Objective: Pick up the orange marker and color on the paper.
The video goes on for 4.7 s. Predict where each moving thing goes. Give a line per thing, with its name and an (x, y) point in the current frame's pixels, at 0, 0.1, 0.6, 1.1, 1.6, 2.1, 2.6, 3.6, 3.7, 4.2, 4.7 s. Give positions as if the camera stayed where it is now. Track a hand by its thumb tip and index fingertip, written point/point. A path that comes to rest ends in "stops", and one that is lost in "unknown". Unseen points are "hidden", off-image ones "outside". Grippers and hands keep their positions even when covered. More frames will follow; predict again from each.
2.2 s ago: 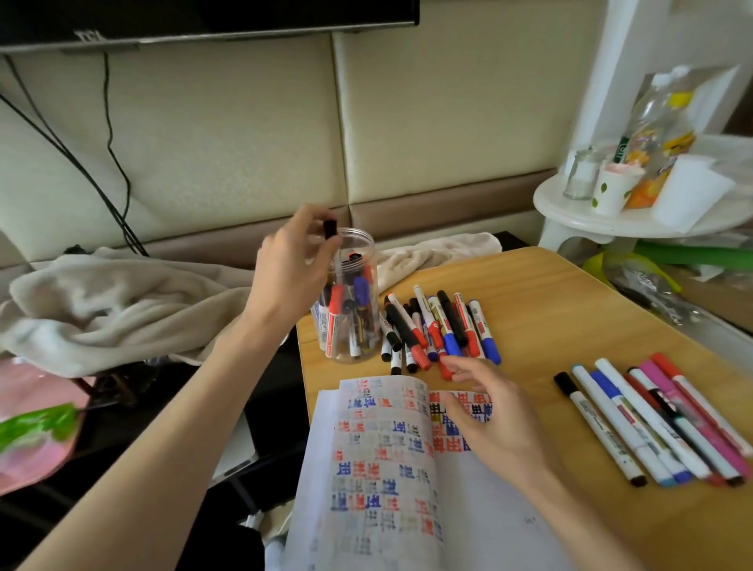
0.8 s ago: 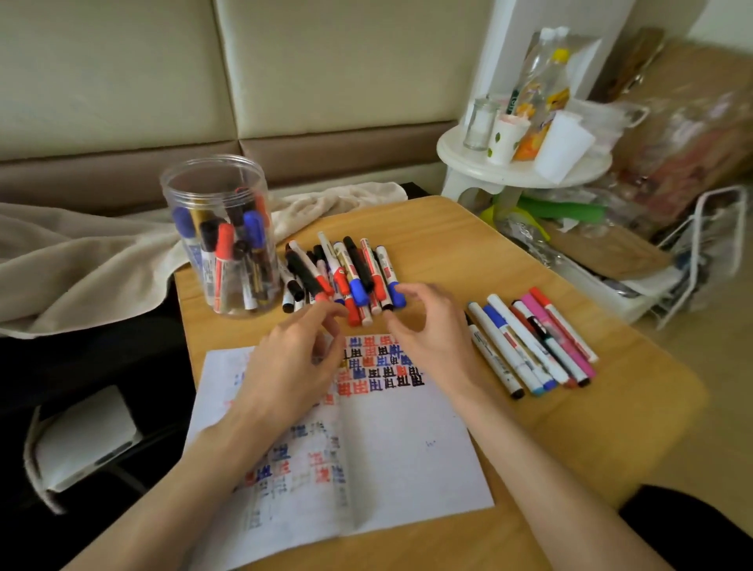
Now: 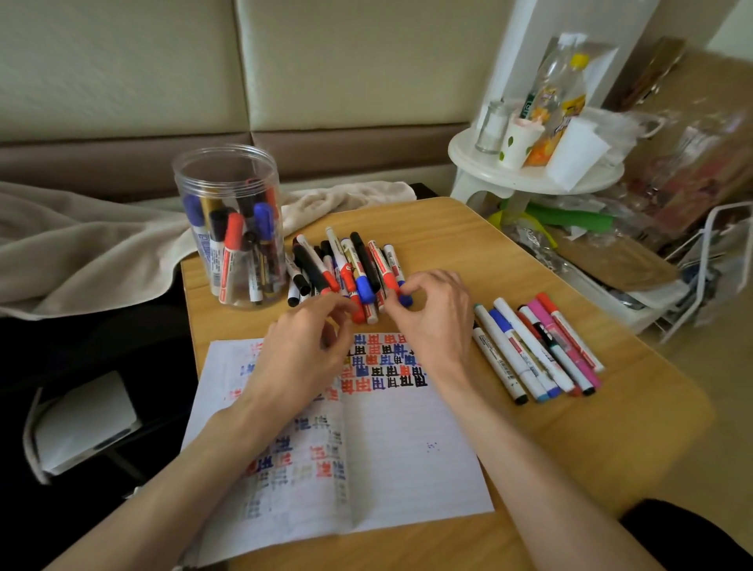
orange-red marker: (384, 267) (388, 272) (409, 301) (441, 345) (530, 313) (491, 351) stops
left hand: (352, 322)/(362, 309) (353, 320)/(363, 310) (390, 331)/(399, 335) (396, 356)/(383, 379) (358, 334)/(363, 354) (379, 376)/(377, 361) stops
right hand: (389, 292)/(400, 295) (395, 294)/(405, 296) (401, 355)/(403, 350) (420, 338)/(408, 356) (503, 311)/(491, 321) (461, 353)/(456, 364) (454, 356)/(453, 356) (451, 359)/(450, 361) stops

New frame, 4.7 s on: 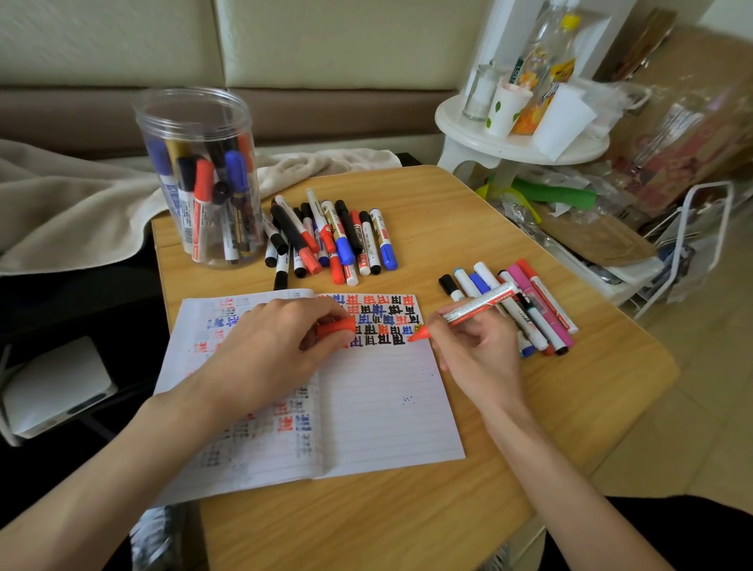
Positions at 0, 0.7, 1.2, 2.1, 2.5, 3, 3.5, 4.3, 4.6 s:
orange-red marker: (466, 310) (473, 308) (467, 310) (468, 310) (475, 311) (472, 311) (456, 306) (403, 312) (384, 300)
left hand: (352, 331)/(353, 316) (352, 332)/(353, 317) (351, 333)/(352, 318) (353, 332)/(354, 318) (352, 331)/(354, 318) (351, 331)/(352, 317) (359, 338)/(358, 314) (352, 326)/(357, 312) (340, 307)/(345, 295)
right hand: (428, 319)/(428, 322) (437, 318)/(436, 323) (428, 320)/(428, 315) (428, 320)/(428, 321) (435, 324)/(434, 318) (429, 325)/(430, 322) (415, 311)/(418, 308) (377, 319)/(375, 304) (402, 304)/(400, 295)

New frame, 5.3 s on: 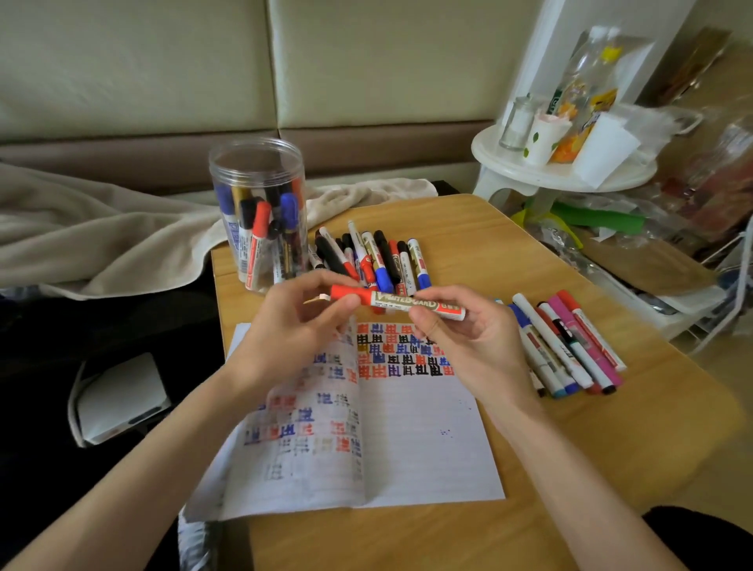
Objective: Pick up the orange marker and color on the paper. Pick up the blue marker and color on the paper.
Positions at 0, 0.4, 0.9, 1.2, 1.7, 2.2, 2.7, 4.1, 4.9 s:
orange-red marker: (398, 303) (288, 151) (237, 106) (242, 125) (283, 215) stops
blue-capped white marker: (420, 266) (420, 266) (420, 266) (420, 266) (420, 266) (420, 266) (420, 266) (446, 324) (458, 322)
left hand: (354, 299)/(360, 292) (266, 101)/(274, 86) (221, 62)/(215, 34) (238, 101)/(224, 68) (257, 143)/(263, 164) (291, 211)/(295, 193) (367, 294)/(385, 276) (403, 328)/(400, 345) (422, 341)/(415, 352)
right hand: (414, 315)/(416, 296) (410, 296)/(414, 275) (401, 305)/(406, 283) (399, 310)/(403, 287) (396, 312)/(401, 293) (405, 303)/(409, 283) (417, 299)/(424, 267) (426, 317)/(420, 339) (441, 320)/(430, 330)

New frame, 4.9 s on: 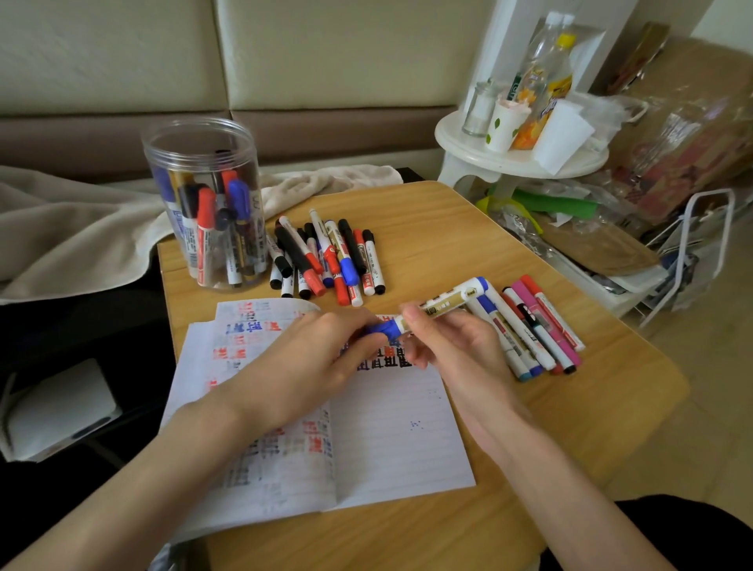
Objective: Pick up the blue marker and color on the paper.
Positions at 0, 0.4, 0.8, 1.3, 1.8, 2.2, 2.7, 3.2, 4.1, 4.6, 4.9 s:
blue-capped white marker: (426, 311) (433, 306) (426, 310) (427, 310) (422, 308) (414, 313) (465, 289) (402, 329) (384, 340) (379, 345) (386, 342)
left hand: (388, 333)/(383, 345) (385, 316)/(375, 349) (378, 323)/(369, 363) (383, 322)/(381, 360) (373, 323)/(367, 351) (366, 323)/(357, 365) (337, 321)/(335, 348) (304, 368)/(323, 347) (302, 376)/(321, 353) stops
right hand: (407, 311)/(397, 322) (410, 307)/(397, 317) (409, 314)/(394, 317) (414, 315)/(399, 307) (406, 299)/(397, 316) (405, 308)/(392, 314) (447, 285)/(436, 302) (364, 339)/(371, 344) (347, 355)/(350, 361) (344, 360)/(347, 366) (352, 355)/(353, 362)

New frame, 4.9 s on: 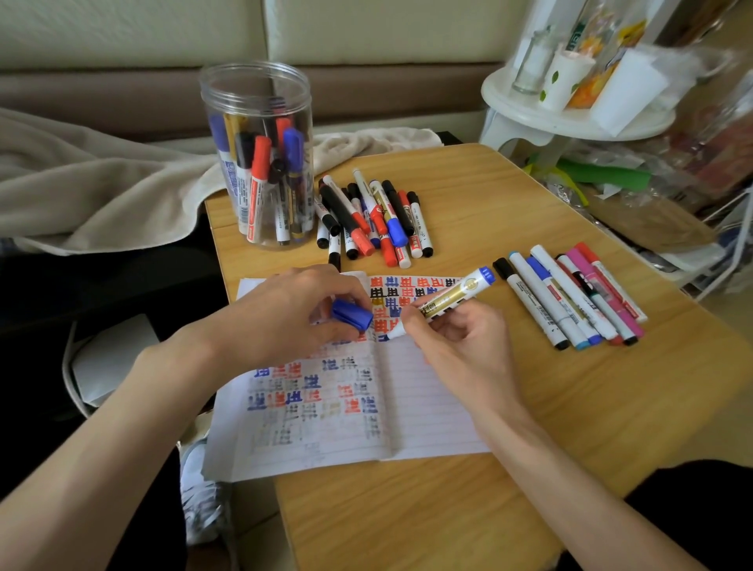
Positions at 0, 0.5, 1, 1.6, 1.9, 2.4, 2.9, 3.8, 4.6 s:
blue-capped white marker: (442, 301) (443, 301) (441, 301) (436, 306) (443, 302) (443, 302) (443, 304) (442, 285) (424, 290)
left hand: (358, 333)/(376, 309) (358, 332)/(375, 308) (357, 332)/(375, 309) (357, 333)/(375, 309) (357, 333)/(374, 308) (357, 333)/(374, 308) (358, 332)/(374, 308) (397, 300)/(403, 291) (383, 281)/(381, 281)
right hand: (407, 313)/(407, 320) (405, 316)/(408, 320) (402, 310)/(408, 318) (399, 316)/(402, 327) (403, 310)/(410, 320) (403, 314)/(407, 323) (404, 316)/(406, 322) (416, 296)/(414, 286) (432, 293)/(425, 277)

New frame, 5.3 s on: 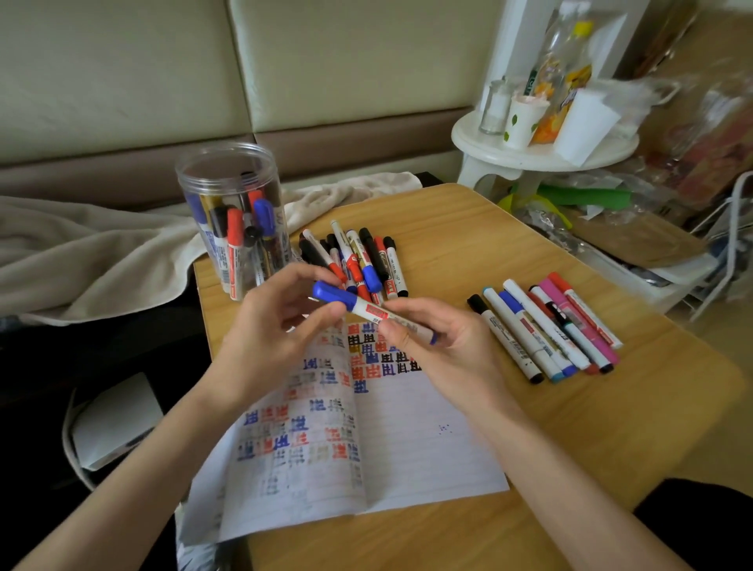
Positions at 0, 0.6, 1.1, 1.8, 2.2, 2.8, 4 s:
blue-capped white marker: (374, 313) (284, 195) (196, 97) (239, 197) (251, 249) stops
left hand: (342, 309)/(340, 289) (271, 186)/(259, 150) (182, 60)/(149, 0) (265, 191)/(229, 145) (267, 227)/(228, 193) (354, 305)/(357, 276) (336, 312)/(342, 293)
right hand: (387, 330)/(385, 306) (355, 337)/(360, 296) (349, 340)/(344, 295) (358, 333)/(354, 292) (357, 338)/(351, 300) (364, 325)/(365, 295) (372, 272)/(391, 272)

